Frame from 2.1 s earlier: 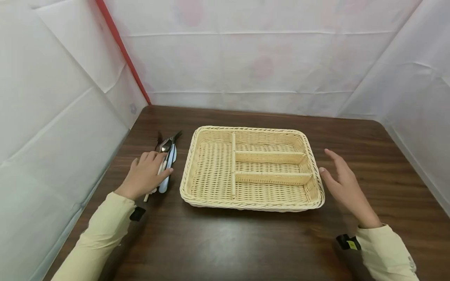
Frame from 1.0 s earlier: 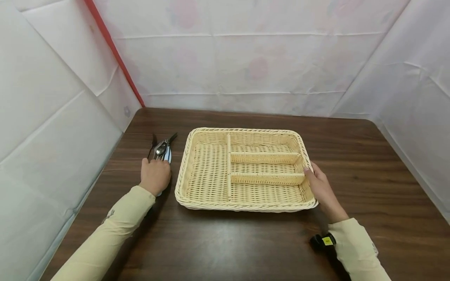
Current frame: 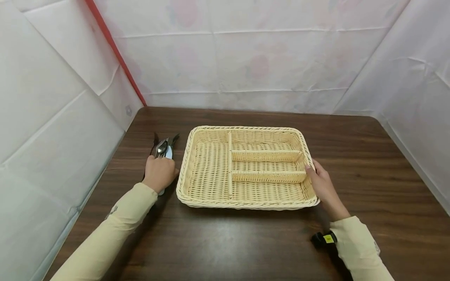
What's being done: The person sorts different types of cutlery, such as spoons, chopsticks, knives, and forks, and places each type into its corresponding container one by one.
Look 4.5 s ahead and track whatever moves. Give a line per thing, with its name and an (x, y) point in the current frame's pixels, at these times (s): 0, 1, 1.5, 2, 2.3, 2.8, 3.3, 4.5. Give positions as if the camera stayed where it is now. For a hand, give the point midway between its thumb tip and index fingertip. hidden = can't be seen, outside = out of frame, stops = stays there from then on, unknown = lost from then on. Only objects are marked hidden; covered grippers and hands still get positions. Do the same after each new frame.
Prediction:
long metal fork: (171, 145) (171, 143) (176, 142) (190, 152) (197, 154) (204, 161) (206, 162) (208, 165)
left hand: (165, 173) (159, 173) (163, 171) (174, 171) (181, 172) (188, 174) (191, 173) (195, 177)

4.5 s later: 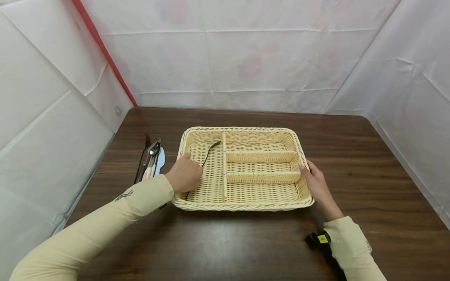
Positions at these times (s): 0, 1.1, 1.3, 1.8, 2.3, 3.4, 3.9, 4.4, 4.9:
long metal fork: (202, 166) (209, 160) stops
spoon with dark brown handle: hidden (137, 181) (137, 181) (137, 178) (137, 174) (139, 155) (161, 150) (193, 155) (217, 165)
left hand: (189, 179) (138, 160) (133, 164) (133, 169) (132, 168) (127, 162) (147, 159) (180, 163) (202, 171)

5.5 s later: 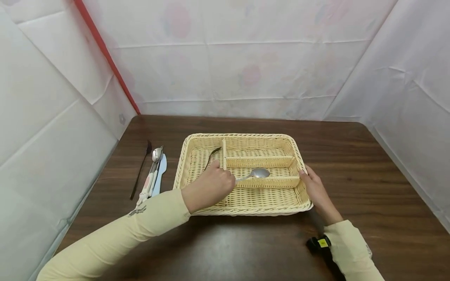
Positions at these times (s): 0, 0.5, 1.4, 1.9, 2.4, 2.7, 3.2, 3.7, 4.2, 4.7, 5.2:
spoon with dark brown handle: (234, 180) (241, 186) (261, 186) (272, 192) (272, 190) (277, 191) (277, 193) (277, 194) (276, 194) (263, 197) (263, 197)
left hand: (219, 186) (222, 189) (244, 187) (256, 191) (256, 189) (262, 192) (264, 191) (262, 193) (262, 194) (201, 154) (146, 164)

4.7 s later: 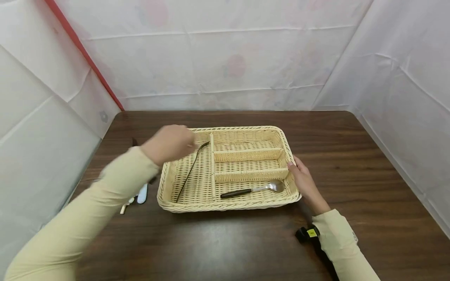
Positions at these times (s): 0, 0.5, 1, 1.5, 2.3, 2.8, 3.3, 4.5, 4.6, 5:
light blue plastic knife: (143, 193) (143, 193) (143, 193) (138, 180) (143, 177) (145, 177) (147, 164) (171, 144) (176, 143) (191, 141)
left hand: (186, 151) (130, 163) (134, 173) (138, 173) (145, 174) (149, 172) (146, 163) (167, 143) (171, 142) (184, 140)

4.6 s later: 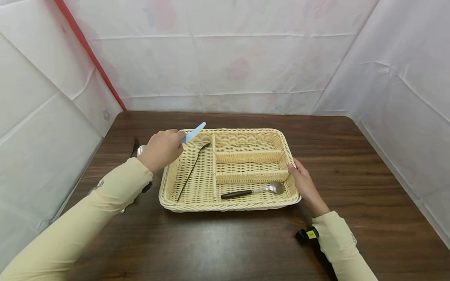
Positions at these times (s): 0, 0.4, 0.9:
light blue plastic knife: (184, 140) (197, 139) (212, 133)
left hand: (174, 141) (187, 140) (199, 137)

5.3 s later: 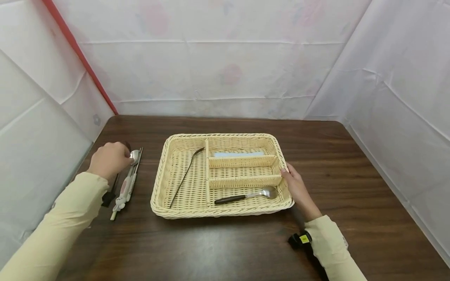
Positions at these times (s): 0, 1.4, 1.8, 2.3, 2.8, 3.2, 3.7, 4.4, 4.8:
spoon with white and pink handle: (127, 180) (124, 175) (128, 165) (146, 161) (166, 161) (186, 166) (209, 176) (243, 188) (250, 191)
left hand: (124, 162) (119, 179) (123, 167) (141, 164) (162, 165) (181, 170) (201, 181) (231, 191) (239, 193)

